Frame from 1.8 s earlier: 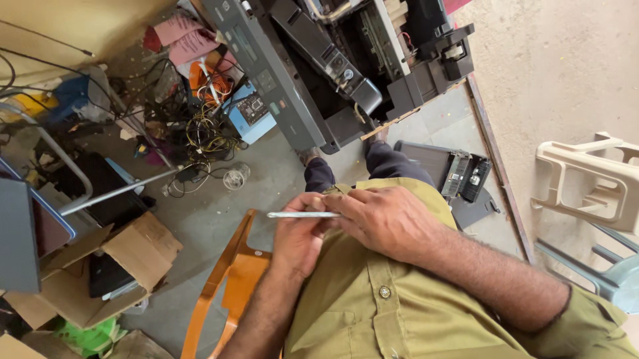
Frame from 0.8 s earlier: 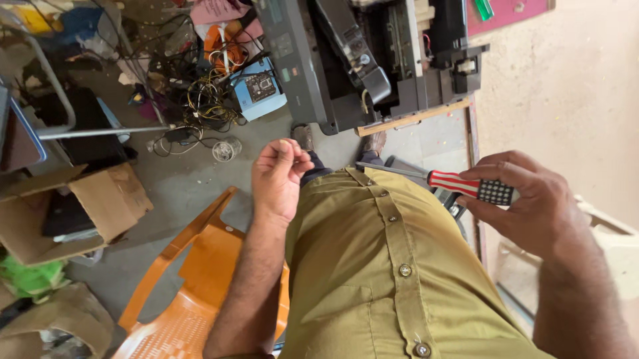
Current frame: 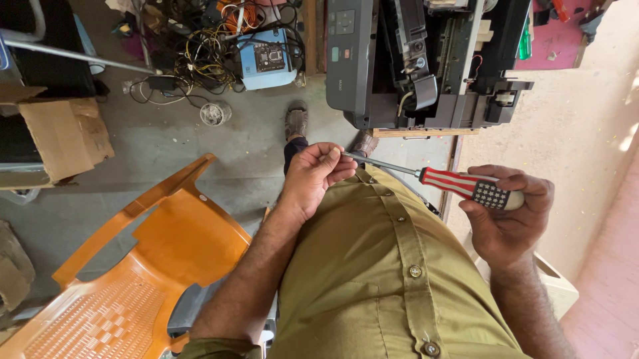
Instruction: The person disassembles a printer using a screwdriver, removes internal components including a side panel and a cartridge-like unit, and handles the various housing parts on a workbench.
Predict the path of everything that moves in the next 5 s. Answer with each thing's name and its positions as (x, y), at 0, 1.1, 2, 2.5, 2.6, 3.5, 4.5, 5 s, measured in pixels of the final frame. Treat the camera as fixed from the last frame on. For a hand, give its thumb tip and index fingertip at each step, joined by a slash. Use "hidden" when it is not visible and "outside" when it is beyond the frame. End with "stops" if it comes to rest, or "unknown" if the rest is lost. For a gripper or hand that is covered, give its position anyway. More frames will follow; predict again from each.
screwdriver with stars-and-stripes handle: (451, 182) (464, 171) (430, 170) (423, 161) (420, 158) (399, 129) (388, 147) (404, 141)
open black printer body: (424, 60) (424, 60) (424, 60) (424, 60) (424, 60) (424, 60) (416, 58) (420, 44)
left hand: (333, 150)/(340, 152) (356, 135)/(353, 134) (362, 140)/(344, 128) (361, 137)/(345, 125) (360, 137)/(347, 128) (346, 140)/(335, 129) (392, 132)/(356, 94) (390, 138)/(362, 94)
right hand: (465, 204)/(507, 185) (470, 189)/(511, 174) (432, 187)/(464, 182) (427, 181)/(453, 173) (425, 175)/(451, 164) (401, 150)/(417, 119) (392, 148)/(398, 108) (415, 148)/(424, 93)

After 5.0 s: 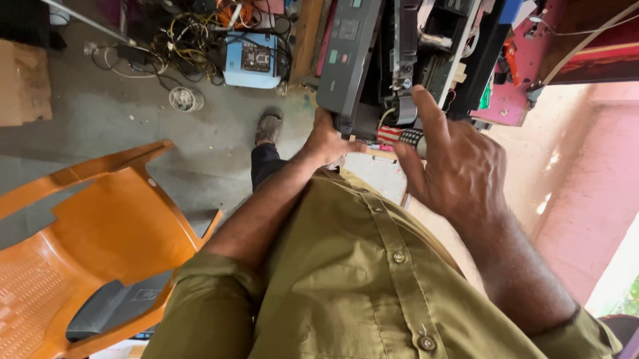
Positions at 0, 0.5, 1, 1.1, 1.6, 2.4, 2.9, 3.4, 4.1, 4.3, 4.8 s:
screwdriver with stars-and-stripes handle: (392, 136) (390, 132) (378, 135) (381, 131) (392, 122) (374, 127) (391, 128) (387, 125) (366, 124) (368, 126) (375, 132)
open black printer body: (414, 60) (418, 48) (415, 58) (409, 51) (408, 50) (401, 59) (385, 62) (376, 72) (378, 56) (385, 52) (388, 43)
left hand: (366, 148)/(348, 99) (338, 115)/(341, 108) (342, 117)/(345, 110) (342, 118)/(345, 110) (339, 118)/(342, 111) (339, 118)/(343, 112) (337, 147)/(330, 95) (353, 130)/(340, 101) (345, 131)/(336, 100) (346, 130)/(337, 107) (348, 138)/(337, 104)
right hand: (400, 145)/(419, 94) (402, 149)/(410, 104) (389, 150)/(391, 129) (390, 141)/(405, 111) (406, 128)/(419, 110) (381, 146)/(388, 126) (395, 138)/(413, 114) (391, 135)/(401, 116) (383, 144)/(378, 128) (384, 140)/(379, 130) (379, 159)/(390, 126)

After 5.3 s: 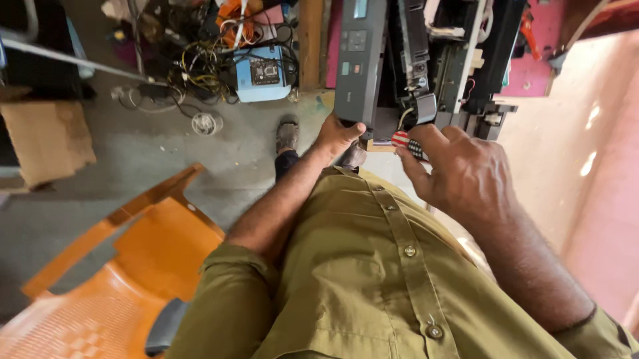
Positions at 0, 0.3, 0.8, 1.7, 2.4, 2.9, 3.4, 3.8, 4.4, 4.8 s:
screwdriver with stars-and-stripes handle: (403, 141) (448, 129) hidden hidden (340, 153) (332, 157) (327, 155) (319, 150) (329, 173) (351, 191)
open black printer body: (424, 62) (443, 68) (443, 66) (438, 91) (415, 97) (416, 103) (429, 102) (435, 91) (488, 144) (598, 154)
left hand: (363, 127)/(361, 111) (357, 131)/(348, 124) (326, 127)/(324, 121) (353, 144)/(355, 129) (330, 116)/(327, 110) (341, 125)/(336, 121) (314, 154)/(315, 148) (343, 150)/(385, 152) (375, 161)/(400, 170) (399, 172)/(424, 175)
right hand: (401, 149)/(422, 140) (444, 126)/(477, 125) (470, 179)/(500, 163) unknown

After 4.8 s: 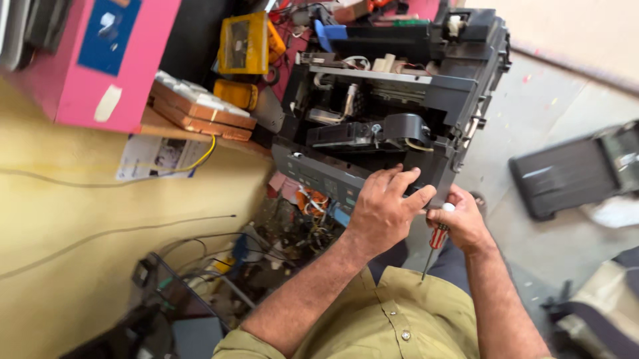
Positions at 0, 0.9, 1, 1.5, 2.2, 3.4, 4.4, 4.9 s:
screwdriver with stars-and-stripes handle: (438, 235) (463, 246) (459, 247) (445, 220) (396, 192) (385, 193) (382, 192) (403, 189)
open black printer body: (389, 110) (407, 101) (406, 102) (391, 93) (362, 73) (345, 69) (338, 47) (339, 45)
left hand: (417, 203)/(429, 186) (387, 227)/(362, 156) (379, 210)/(341, 113) (354, 206)/(313, 68) (318, 168)/(281, 60) (300, 169)/(270, 60) (282, 164)/(255, 57) (284, 162)/(262, 48)
right hand: (427, 212)/(426, 190) (441, 220)/(445, 198) (434, 224)/(439, 202) (409, 209)/(411, 169) (355, 195)/(411, 115) (348, 202)/(385, 126) (368, 112)/(365, 108) (359, 108)/(358, 112)

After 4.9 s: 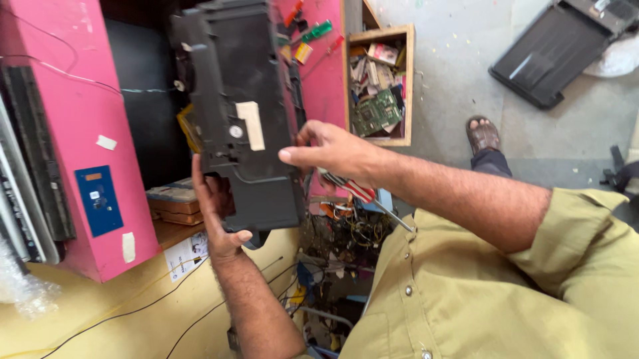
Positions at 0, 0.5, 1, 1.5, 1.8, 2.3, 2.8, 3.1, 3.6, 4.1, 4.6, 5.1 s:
screwdriver with stars-and-stripes handle: (361, 191) (388, 195) (399, 194) (392, 194) (392, 188) (363, 203) (401, 182) (423, 170) (414, 169) (436, 159) (448, 142) (439, 140)
open black printer body: (245, 120) (291, 123) (290, 129) (276, 135) (276, 136) (289, 159) (309, 137) (327, 116) (324, 110) (322, 102) (324, 103) (324, 119)
left hand: (252, 232)/(195, 154) (273, 238)/(220, 153) (291, 240)/(230, 154) (283, 236)/(222, 153) (273, 233)/(217, 160) (256, 239)/(220, 185) (295, 236)/(233, 152) (325, 222)/(254, 146) (316, 226)/(249, 151) (348, 207)/(281, 137) (389, 178)/(344, 121) (386, 171)/(347, 124)
right hand: (286, 157)/(296, 150) (322, 172)/(329, 146) (334, 173)/(337, 147) (324, 175)/(328, 165) (321, 173)/(328, 163) (327, 179)/(329, 153) (346, 177)/(351, 178) (373, 163)/(377, 167) (361, 159)/(359, 163) (381, 142)/(379, 144) (402, 129)/(403, 139) (397, 131)/(406, 135)

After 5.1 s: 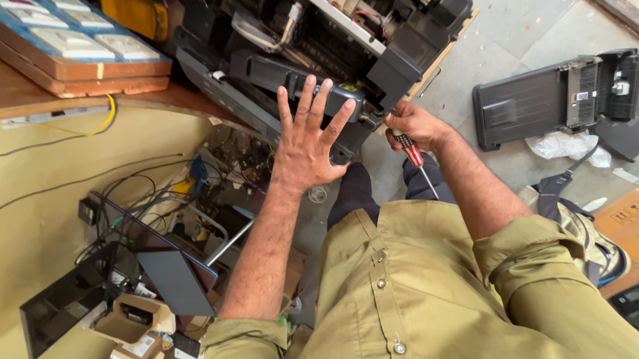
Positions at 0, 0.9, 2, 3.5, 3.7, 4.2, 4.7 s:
screwdriver with stars-and-stripes handle: (412, 154) (571, 159) (226, 183) (223, 251) (225, 249) (225, 243) (229, 234)
open black printer body: (319, 55) (318, 33) stops
long black cartridge-like unit: (295, 85) (295, 85) (295, 85) (318, 79) stops
left hand: (353, 164)/(353, 104) (326, 195)/(260, 130) (239, 199)/(244, 186) (232, 258)/(234, 245) (234, 255)/(236, 243) (234, 249)/(237, 237) (238, 240)/(241, 229)
right hand: (383, 118)/(387, 127) (617, 95)/(600, 88) (330, 143)/(336, 95) (304, 90)/(324, 49) (308, 89)/(326, 49) (304, 93)/(320, 52) (318, 109)/(320, 39)

